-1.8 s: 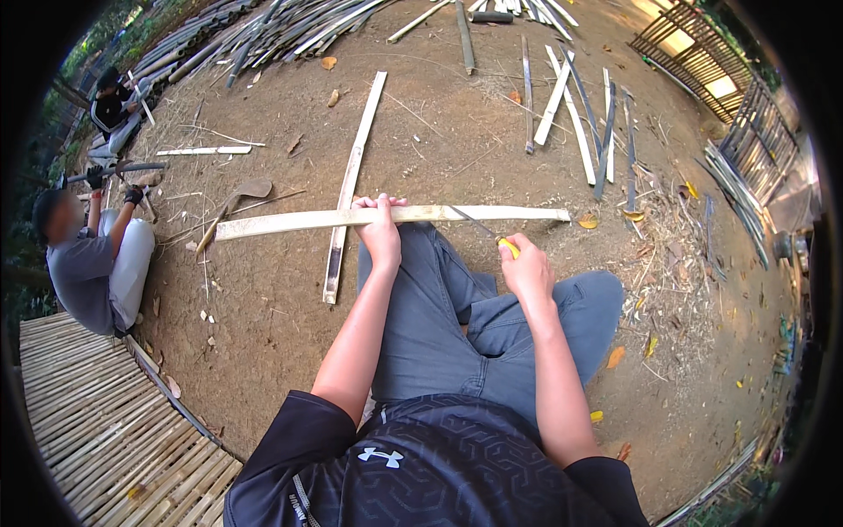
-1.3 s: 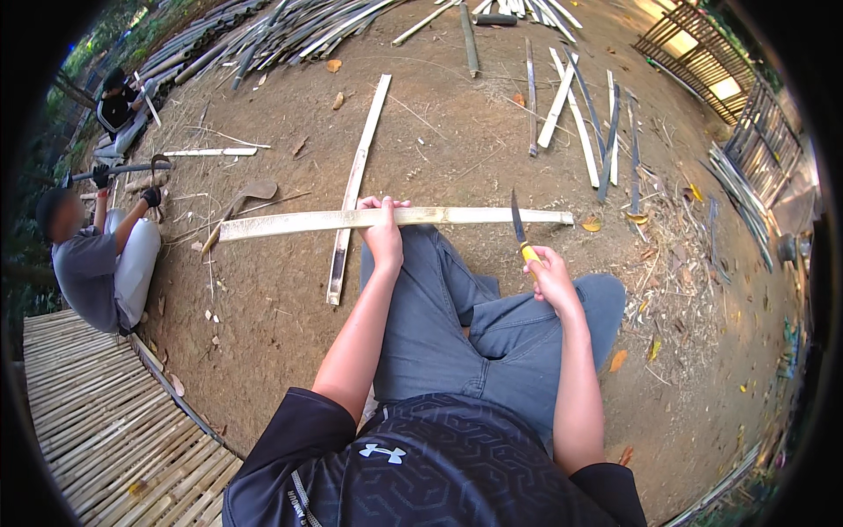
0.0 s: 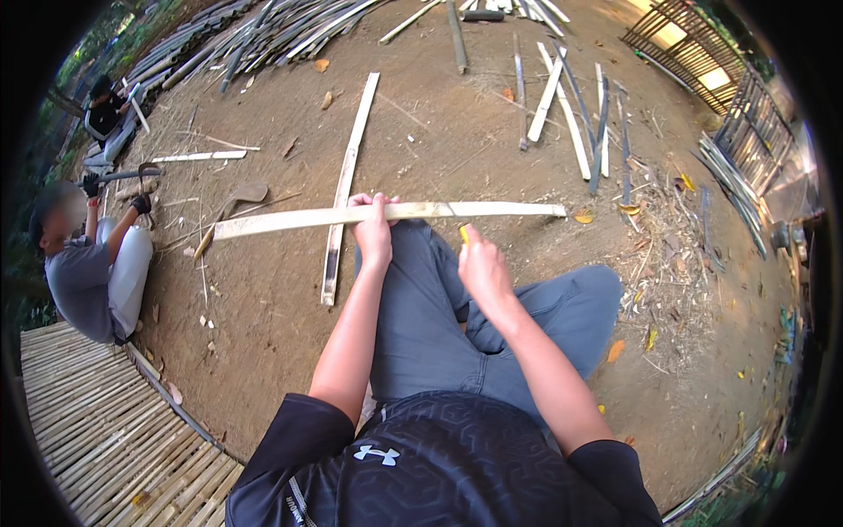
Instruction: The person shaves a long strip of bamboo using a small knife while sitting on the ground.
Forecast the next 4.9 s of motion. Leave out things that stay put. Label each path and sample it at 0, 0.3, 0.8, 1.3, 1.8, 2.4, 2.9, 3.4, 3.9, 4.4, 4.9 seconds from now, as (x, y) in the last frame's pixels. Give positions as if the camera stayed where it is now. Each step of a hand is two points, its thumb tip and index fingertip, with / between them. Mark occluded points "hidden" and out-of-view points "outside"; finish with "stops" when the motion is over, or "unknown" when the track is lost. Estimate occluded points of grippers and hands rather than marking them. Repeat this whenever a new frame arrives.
small yellow-handled knife: (460, 224) (477, 220) (478, 228) (453, 223) (470, 225) (481, 222) (477, 220) (496, 220) (468, 225) (470, 220) (504, 219)
right hand: (464, 250)/(471, 232) (478, 247)/(485, 227) (483, 247)/(489, 236) (470, 245)/(476, 233) (475, 249)/(483, 233) (489, 242)/(492, 227) (484, 239)/(488, 228) (496, 232)/(501, 223) (483, 247)/(484, 242) (482, 241)/(487, 229) (504, 235)/(507, 225)

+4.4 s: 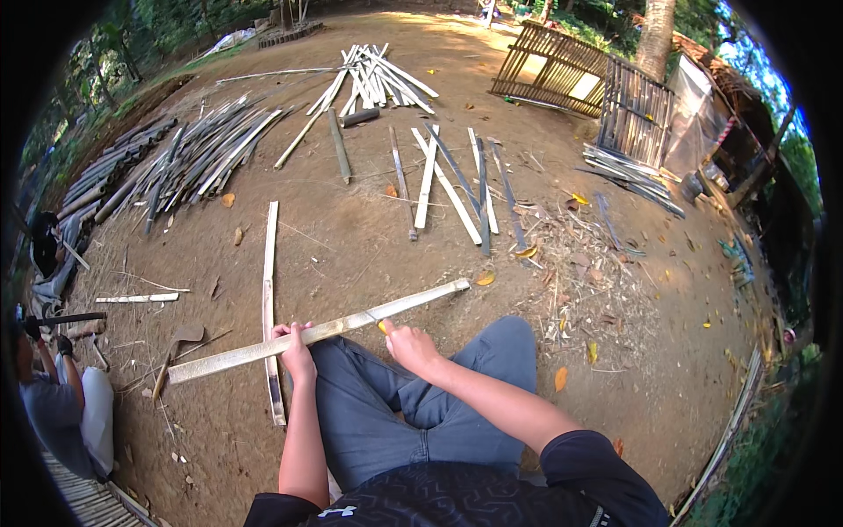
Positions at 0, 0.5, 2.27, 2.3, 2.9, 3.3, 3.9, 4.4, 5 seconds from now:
small yellow-handled knife: (378, 321) (410, 310) (390, 321) (387, 325) (422, 307) (421, 309) (453, 308) (444, 309) (440, 314)
right hand: (394, 336)/(395, 324) (414, 324)/(414, 315) (406, 336)/(407, 328) (402, 339)/(403, 332) (432, 314)/(431, 313) (430, 320)/(431, 321) (452, 319)/(457, 313) (447, 321)/(454, 319) (450, 320)/(453, 324)

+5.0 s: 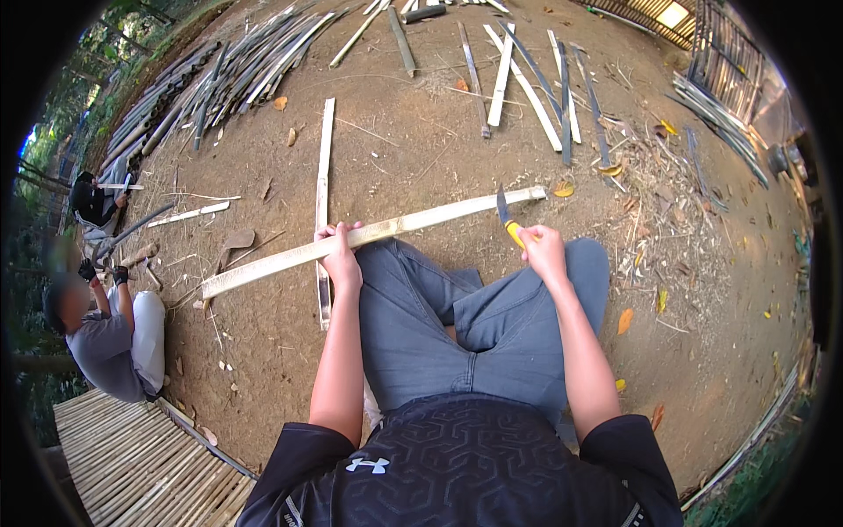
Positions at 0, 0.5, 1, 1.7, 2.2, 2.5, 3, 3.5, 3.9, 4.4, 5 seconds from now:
small yellow-handled knife: (508, 223) (471, 249) (489, 242) (500, 229) (517, 230) (516, 227) (487, 220) (473, 226) (443, 234) (427, 236) (457, 230)
right hand: (519, 231)/(522, 236) (495, 244)/(495, 253) (511, 241)/(509, 252) (516, 232)/(519, 240) (527, 226)/(534, 239) (527, 223)/(532, 237) (497, 236)/(504, 229) (479, 239)/(484, 231) (449, 249)/(453, 233) (432, 259)/(437, 241) (464, 258)/(465, 237)

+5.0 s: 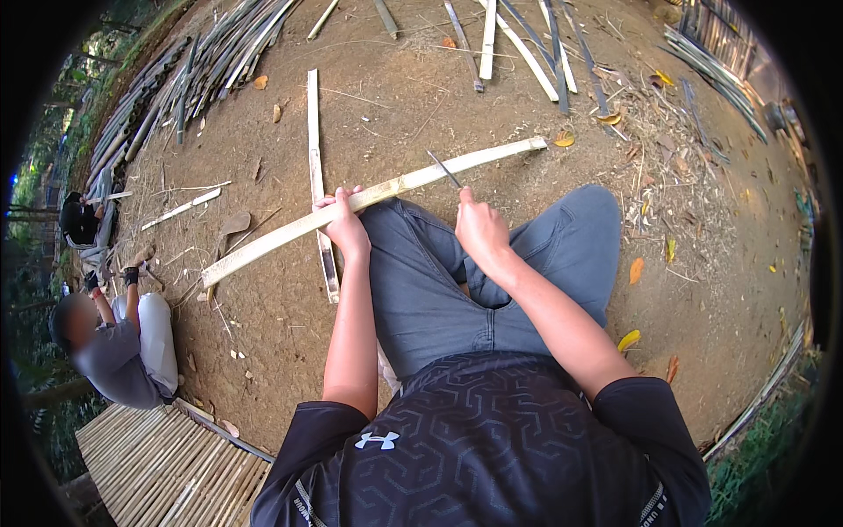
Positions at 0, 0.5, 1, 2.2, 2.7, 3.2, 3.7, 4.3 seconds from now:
small yellow-handled knife: (458, 186) (480, 176) (462, 182) (513, 155) (500, 154) (490, 170) (433, 195) (532, 165)
right hand: (468, 214)/(467, 192) (486, 192)/(490, 178) (483, 202)/(482, 186) (518, 169)/(515, 165) (511, 167)/(509, 162) (497, 179)/(498, 169) (451, 210)/(449, 202) (531, 176)/(533, 173)

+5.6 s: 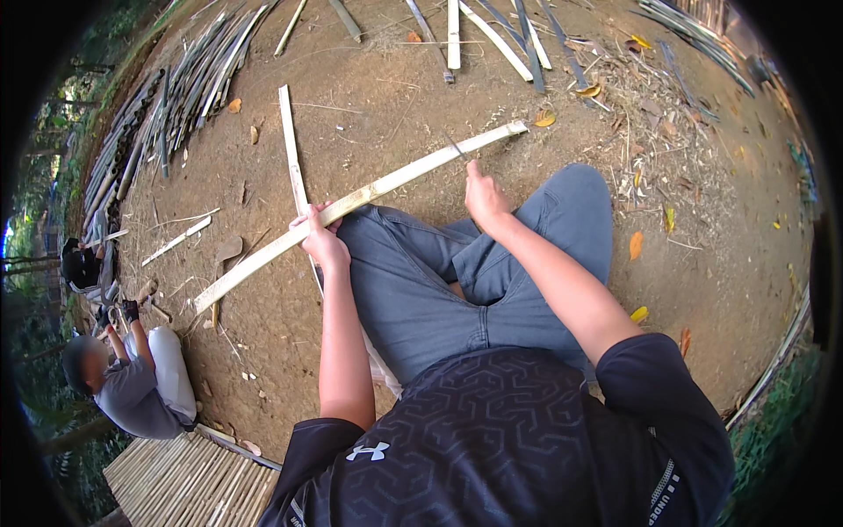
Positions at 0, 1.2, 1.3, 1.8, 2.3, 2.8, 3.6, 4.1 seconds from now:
small yellow-handled knife: (465, 159) (485, 151) (494, 143) (516, 147) (502, 152) (504, 144) (533, 139) (523, 144)
left hand: (309, 206)/(308, 215) (309, 210)/(308, 218) (309, 207)/(308, 216) (312, 204)/(310, 213) (307, 210)/(307, 218) (305, 214)/(304, 222) (326, 192)/(323, 202) (318, 196)/(313, 206)
right hand: (474, 187)/(470, 166) (492, 172)/(490, 155) (497, 165)/(497, 148) (512, 168)/(511, 149) (500, 177)/(503, 155) (501, 170)/(509, 150) (530, 153)/(534, 140) (516, 156)/(521, 144)

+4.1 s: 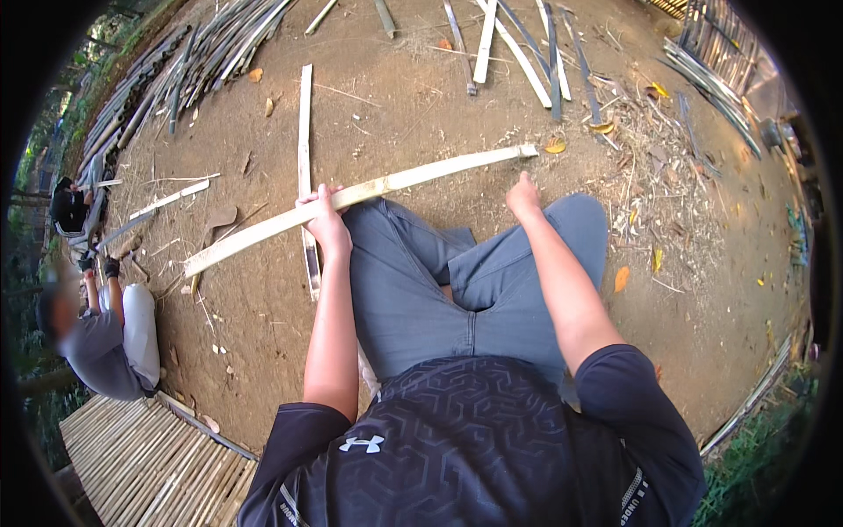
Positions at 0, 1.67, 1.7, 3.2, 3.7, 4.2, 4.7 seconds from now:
small yellow-handled knife: (523, 170) (423, 207) (417, 208) (445, 200) (477, 192) (494, 170) (408, 215)
right hand: (515, 181)/(521, 170) (430, 222)/(435, 210) (429, 222)/(432, 210) (452, 214)/(459, 203) (473, 204)/(479, 194) (495, 181)/(503, 181) (416, 229)/(426, 225)

